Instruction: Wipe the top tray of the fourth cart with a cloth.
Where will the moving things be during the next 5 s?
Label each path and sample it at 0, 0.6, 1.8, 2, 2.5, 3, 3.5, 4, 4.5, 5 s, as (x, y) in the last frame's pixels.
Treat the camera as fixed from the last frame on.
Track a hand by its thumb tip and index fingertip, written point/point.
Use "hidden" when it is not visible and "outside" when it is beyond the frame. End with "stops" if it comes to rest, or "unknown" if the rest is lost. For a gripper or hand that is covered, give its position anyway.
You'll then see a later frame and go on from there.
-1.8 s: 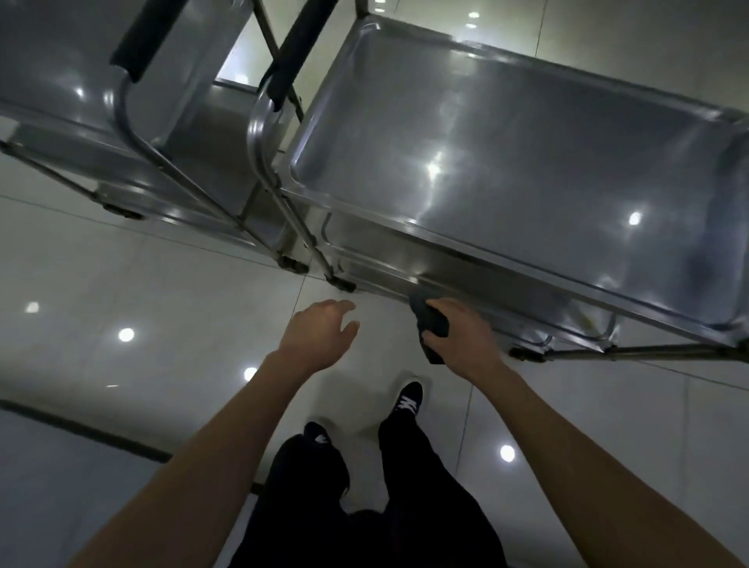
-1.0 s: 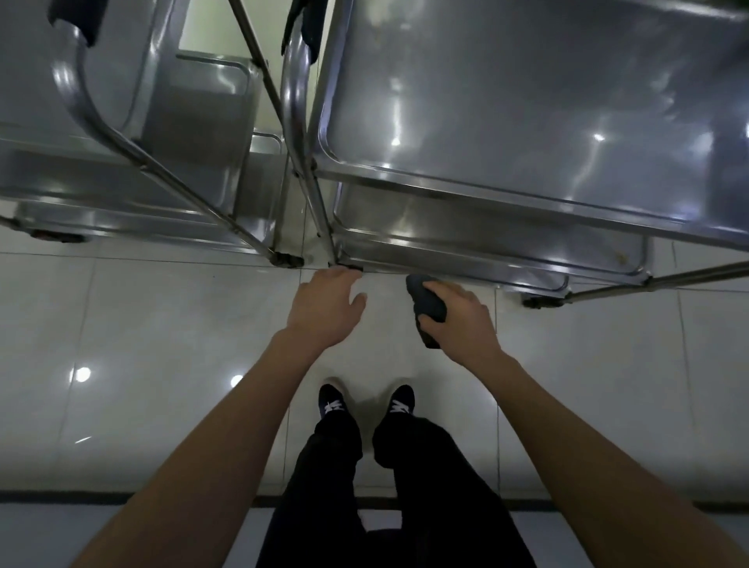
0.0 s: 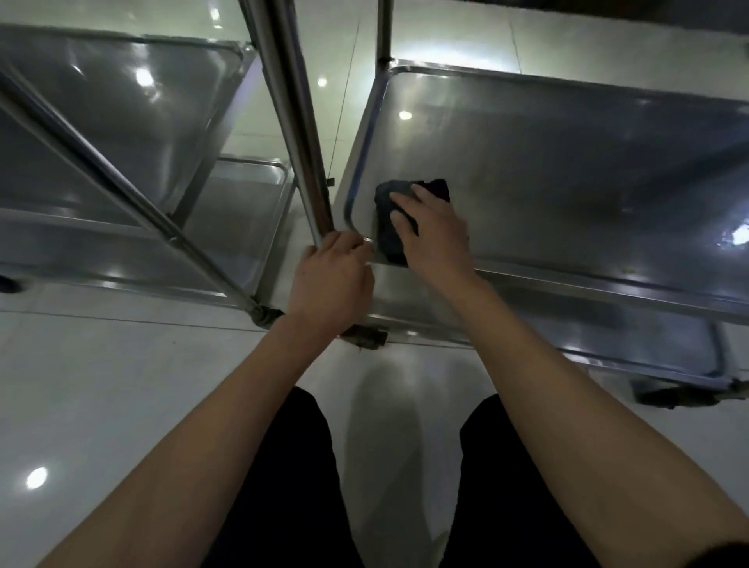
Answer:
dark folded cloth: (407, 218) (395, 208) (672, 261) (609, 244) (450, 206) (391, 204) (582, 218) (634, 227) (465, 184) (391, 176)
left hand: (360, 272)/(364, 255) (353, 279)/(363, 252) (558, 294)/(558, 274) (471, 252)/(465, 243) (403, 270)/(402, 250) (391, 287)/(384, 261) (531, 250)/(516, 243) (529, 256)/(519, 252) (414, 251)/(408, 241) (406, 255)/(401, 232)
right hand: (396, 213)/(394, 192) (382, 213)/(369, 189) (658, 259)/(652, 227) (589, 246)/(589, 210) (430, 205)/(425, 176) (373, 204)/(365, 176) (568, 214)/(563, 187) (619, 218)/(618, 192) (444, 183)/(440, 158) (373, 180)/(363, 156)

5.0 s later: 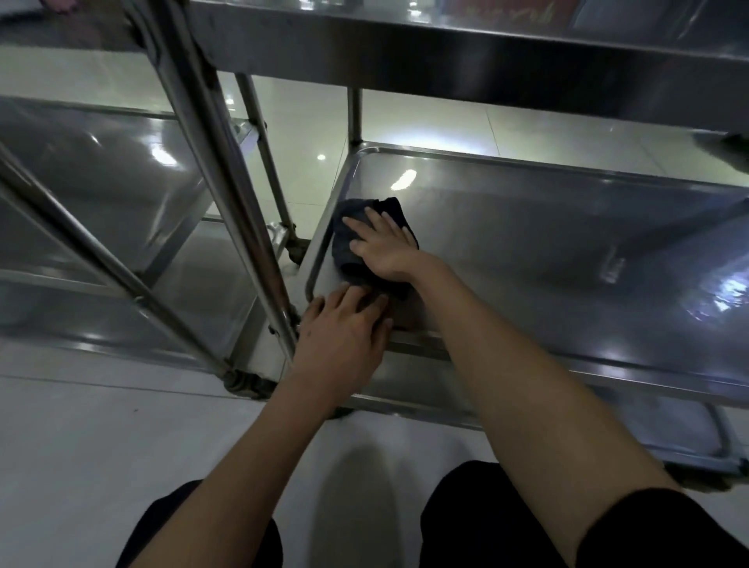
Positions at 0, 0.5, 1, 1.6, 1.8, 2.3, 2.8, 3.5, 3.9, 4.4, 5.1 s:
dark folded cloth: (372, 239) (494, 298) (451, 299) (464, 307) (531, 321) (708, 349) outside (580, 288) (507, 273) (742, 330) outside
left hand: (384, 320)/(380, 295) (411, 332)/(379, 309) (365, 327)/(342, 296) (378, 329)/(374, 308) (469, 344)/(466, 319) (644, 367)/(632, 357) (706, 385)/(669, 377) (503, 328)/(492, 327) (491, 335)/(481, 328) (689, 371)/(657, 360) (623, 337)/(603, 321)
right hand: (353, 243)/(345, 220) (480, 307)/(470, 278) (441, 310)/(431, 278) (454, 318)/(443, 283) (522, 329)/(510, 293) (702, 355)/(681, 318) outside (563, 290)/(554, 261) (496, 279)/(482, 250) (730, 325)/(717, 295) outside/(748, 289)

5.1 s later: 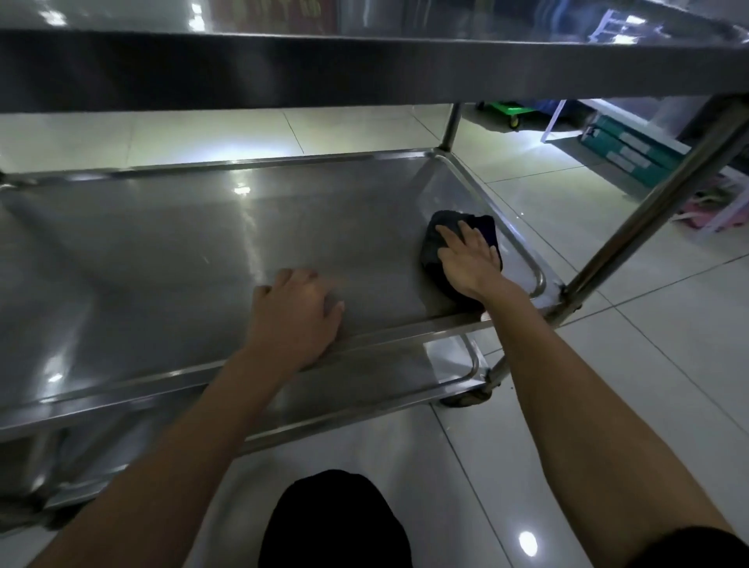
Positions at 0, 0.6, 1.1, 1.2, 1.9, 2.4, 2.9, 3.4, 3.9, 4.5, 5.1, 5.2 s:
dark folded cloth: (460, 253) (221, 253) (356, 242) (396, 238) (499, 237) (526, 287) (480, 299) (383, 306) (294, 325) (124, 451) (140, 430) (131, 427)
left hand: (340, 303)/(329, 294) (225, 326)/(225, 316) (338, 303)/(330, 301) (382, 303)/(374, 295) (470, 324)/(447, 286) (474, 326)/(449, 292) (379, 348)/(372, 304) (328, 345)/(330, 319) (223, 388)/(223, 351) (64, 467)/(71, 434) (84, 510)/(93, 484) (85, 503)/(88, 483)
right hand: (445, 249)/(442, 226) (199, 260)/(186, 240) (341, 240)/(330, 220) (381, 236)/(373, 217) (491, 232)/(485, 215) (516, 291)/(506, 271) (455, 304)/(458, 283) (349, 326)/(366, 290) (263, 363)/(274, 316) (116, 512)/(101, 461) (117, 464)/(122, 425) (110, 447)/(115, 418)

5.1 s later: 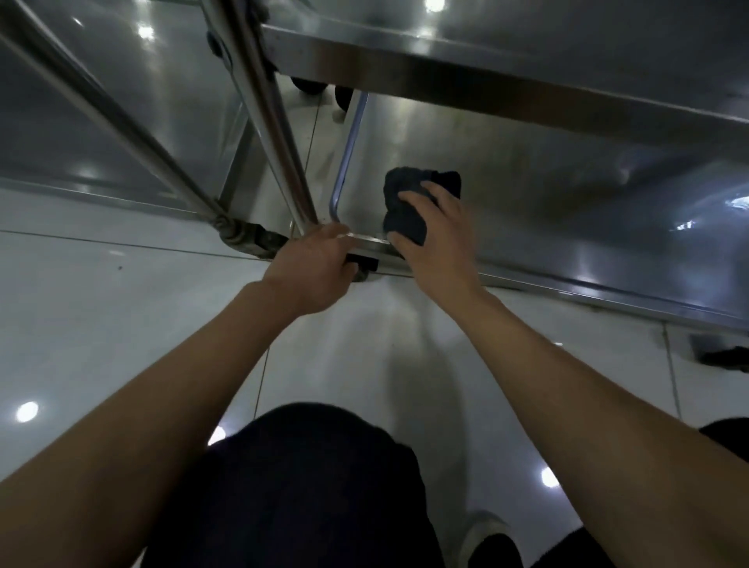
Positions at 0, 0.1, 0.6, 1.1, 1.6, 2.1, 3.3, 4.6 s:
dark folded cloth: (421, 206) (404, 199) (365, 199) (424, 211) (605, 250) (564, 237) (511, 192) (382, 156)
left hand: (351, 263)/(355, 243) (347, 258)/(346, 239) (334, 272)/(337, 261) (383, 265)/(382, 250) (479, 278)/(473, 262) (430, 249)/(424, 238) (463, 236)/(462, 218) (402, 242)/(406, 226)
right hand: (391, 232)/(403, 192) (382, 211)/(388, 182) (348, 209)/(350, 180) (414, 219)/(414, 190) (604, 256)/(602, 229) (550, 240)/(556, 211) (501, 188)/(503, 162) (367, 157)/(361, 132)

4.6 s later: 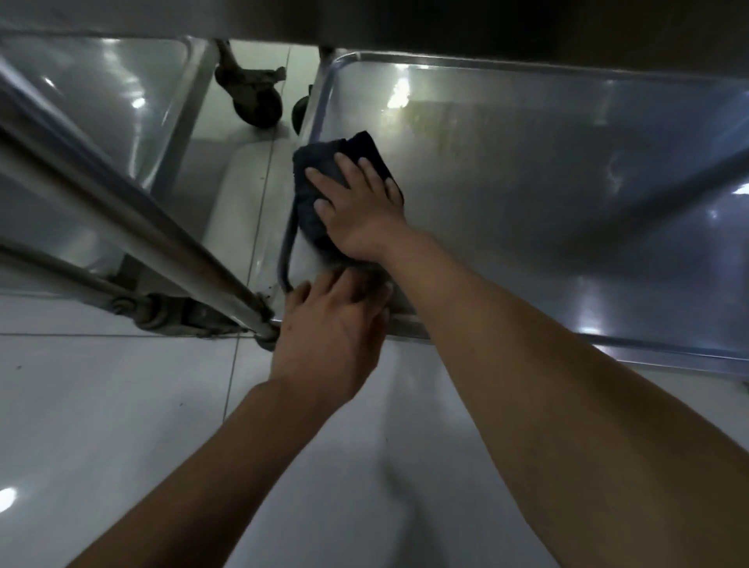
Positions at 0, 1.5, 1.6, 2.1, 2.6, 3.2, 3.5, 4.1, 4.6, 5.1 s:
dark folded cloth: (342, 193) (649, 286) (665, 287) outside outside (646, 238) (658, 238) outside outside (643, 205)
left hand: (378, 313)/(381, 286) (588, 346)/(564, 327) (633, 350)/(605, 331) outside outside (614, 329)/(604, 306) (649, 327)/(636, 301) outside outside (695, 327)/(669, 279)
right hand: (321, 197)/(311, 166) (646, 309)/(625, 263) (664, 310)/(643, 266) outside outside (634, 245)/(615, 206) (655, 241)/(632, 204) outside outside (630, 207)/(609, 176)

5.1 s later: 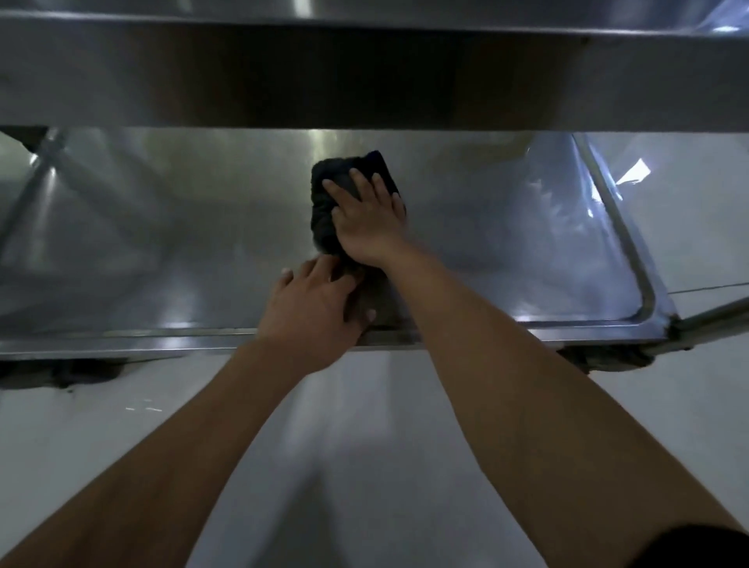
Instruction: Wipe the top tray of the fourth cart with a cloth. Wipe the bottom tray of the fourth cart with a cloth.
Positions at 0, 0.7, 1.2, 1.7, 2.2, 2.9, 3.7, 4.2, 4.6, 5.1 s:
dark folded cloth: (355, 205) (533, 264) (534, 318) (624, 336) (702, 472) hidden hidden hidden hidden hidden
left hand: (369, 307)/(360, 267) (463, 351)/(457, 314) (462, 352)/(456, 320) (453, 364)/(452, 325) (575, 435)/(567, 384) unknown
right hand: (335, 208)/(325, 182) (526, 266)/(518, 234) (503, 337)/(513, 294) (587, 370)/(610, 325) (670, 522)/(686, 462) unknown

